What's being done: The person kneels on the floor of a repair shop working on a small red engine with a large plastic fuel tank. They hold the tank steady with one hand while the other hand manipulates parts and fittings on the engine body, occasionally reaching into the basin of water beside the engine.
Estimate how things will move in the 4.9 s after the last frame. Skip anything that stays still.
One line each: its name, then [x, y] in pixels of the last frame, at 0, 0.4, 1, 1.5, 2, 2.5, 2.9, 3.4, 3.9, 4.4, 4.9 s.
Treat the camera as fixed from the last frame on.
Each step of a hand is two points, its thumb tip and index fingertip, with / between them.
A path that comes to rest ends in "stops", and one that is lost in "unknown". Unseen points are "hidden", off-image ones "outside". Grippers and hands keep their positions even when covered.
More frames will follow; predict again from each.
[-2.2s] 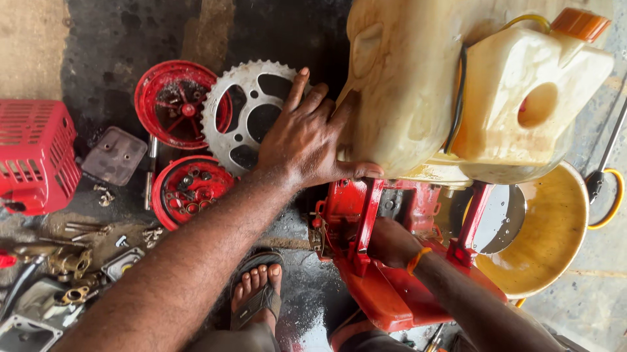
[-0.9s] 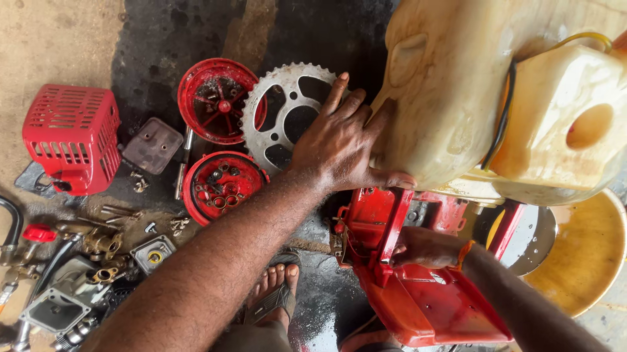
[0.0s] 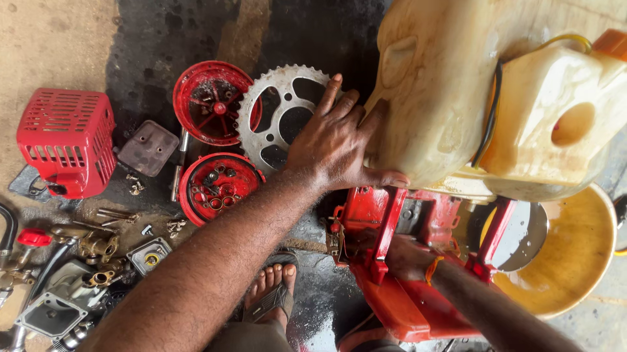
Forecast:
sprayer with yellowed plastic tank and red frame: [463, 147] [463, 146] [459, 146] [462, 146] [460, 146] [461, 147] [460, 148] [458, 147] [455, 147] stops
left hand: [402, 189]/[379, 97] [399, 191]/[378, 97] [396, 187]/[375, 95] [399, 188]/[376, 97] [399, 187]/[375, 96] [399, 189]/[376, 96] [398, 189]/[375, 97] [395, 190]/[373, 99] [394, 188]/[369, 98] [389, 189]/[364, 98] [389, 192]/[368, 98]
right hand: [368, 261]/[346, 247] [397, 259]/[384, 255] [395, 266]/[377, 253] [397, 275]/[384, 269] [394, 268]/[390, 263] [392, 260]/[388, 258] [371, 257]/[362, 256] [373, 263]/[363, 257] [388, 262]/[382, 256] [385, 265]/[381, 259] [383, 262]/[385, 259]

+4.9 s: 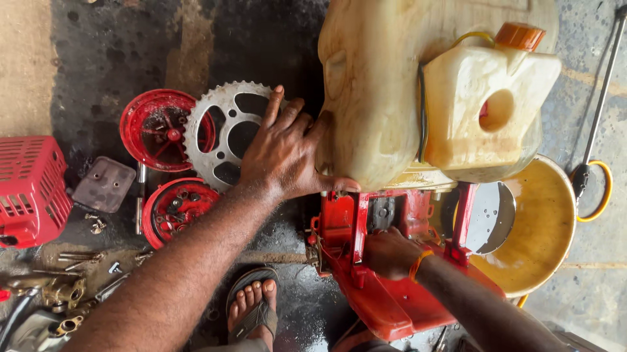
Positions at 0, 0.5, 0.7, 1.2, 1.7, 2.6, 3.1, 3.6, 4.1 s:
right hand: [368, 263]/[370, 260] [366, 252]/[358, 247] [378, 253]/[369, 242] [362, 257]/[367, 256] [366, 264]/[364, 258] [359, 260]/[354, 254] [366, 263]/[373, 256] [373, 266]/[366, 260] [368, 265]/[362, 261]

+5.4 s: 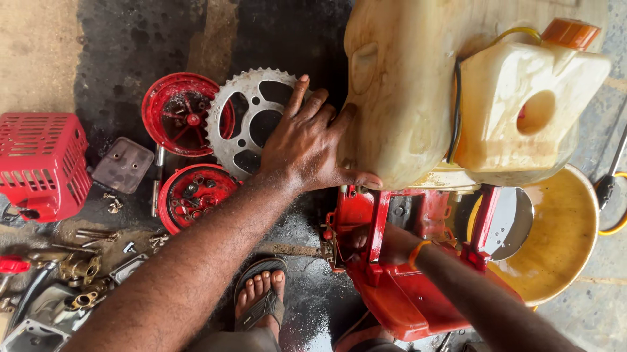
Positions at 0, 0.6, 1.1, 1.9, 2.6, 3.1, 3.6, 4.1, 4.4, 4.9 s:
left hand: [377, 190]/[346, 102] [372, 191]/[343, 100] [357, 183]/[335, 100] [359, 186]/[336, 102] [360, 186]/[336, 102] [360, 188]/[337, 103] [364, 188]/[339, 101] stops
right hand: [358, 253]/[353, 248] [372, 242]/[371, 237] [394, 199]/[394, 196] [399, 203]/[402, 200] [397, 203]/[397, 201] [403, 211]/[407, 208] [405, 205]/[396, 188] [398, 199]/[390, 193] [403, 201]/[398, 188] [391, 190]/[395, 190]

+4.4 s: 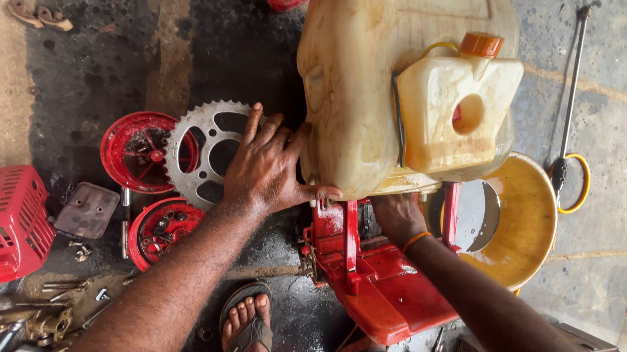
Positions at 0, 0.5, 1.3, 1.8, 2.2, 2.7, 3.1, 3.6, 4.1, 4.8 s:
right hand: [380, 207]/[375, 195] [368, 197]/[372, 197] [374, 195]/[379, 186] [379, 205]/[375, 198] [367, 201]/[368, 199] [372, 197]/[370, 195] [385, 207]/[375, 190] [380, 204]/[379, 201] [379, 207]/[388, 190] [381, 219]/[385, 201]

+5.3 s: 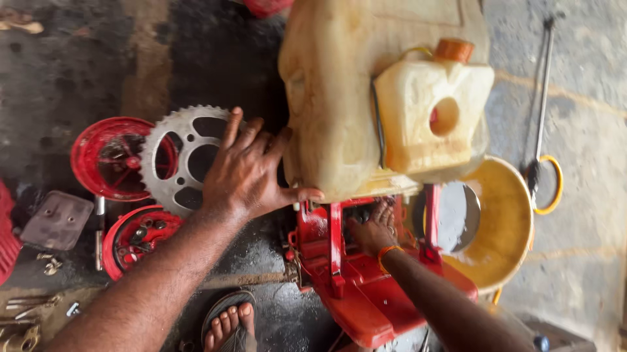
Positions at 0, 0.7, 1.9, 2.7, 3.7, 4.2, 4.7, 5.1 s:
right hand: [348, 222]/[371, 198] [346, 201]/[374, 190] [351, 197]/[396, 204] [344, 202]/[386, 195] [338, 201]/[346, 189] [366, 217]/[348, 202] [344, 210]/[341, 203] [341, 220]/[363, 208]

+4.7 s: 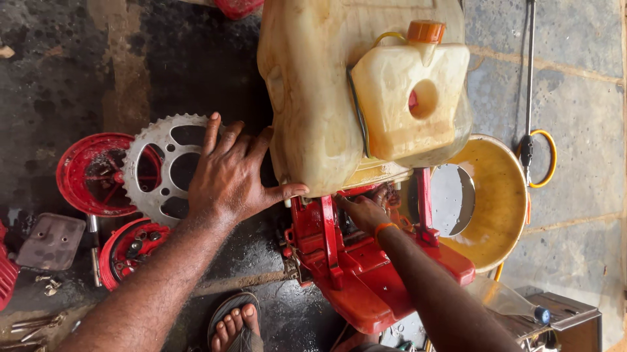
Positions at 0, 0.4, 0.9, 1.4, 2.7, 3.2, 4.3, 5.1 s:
sprayer with yellowed plastic tank and red frame: [365, 145] [366, 145] [367, 143] [366, 143] [355, 144] [356, 144] [354, 144] [350, 134]
left hand: [306, 194]/[265, 127] [309, 194]/[267, 126] [308, 191]/[266, 126] [308, 192]/[265, 126] [293, 193]/[252, 129] [294, 194]/[253, 130] [292, 189]/[256, 120] [425, 75]/[398, 30]
right hand: [342, 203]/[339, 197] [339, 213]/[360, 199] [346, 220]/[365, 180] [342, 226]/[366, 199] [372, 187]/[388, 177] [376, 193]/[376, 185] [363, 228]/[367, 230] [338, 234]/[345, 227]

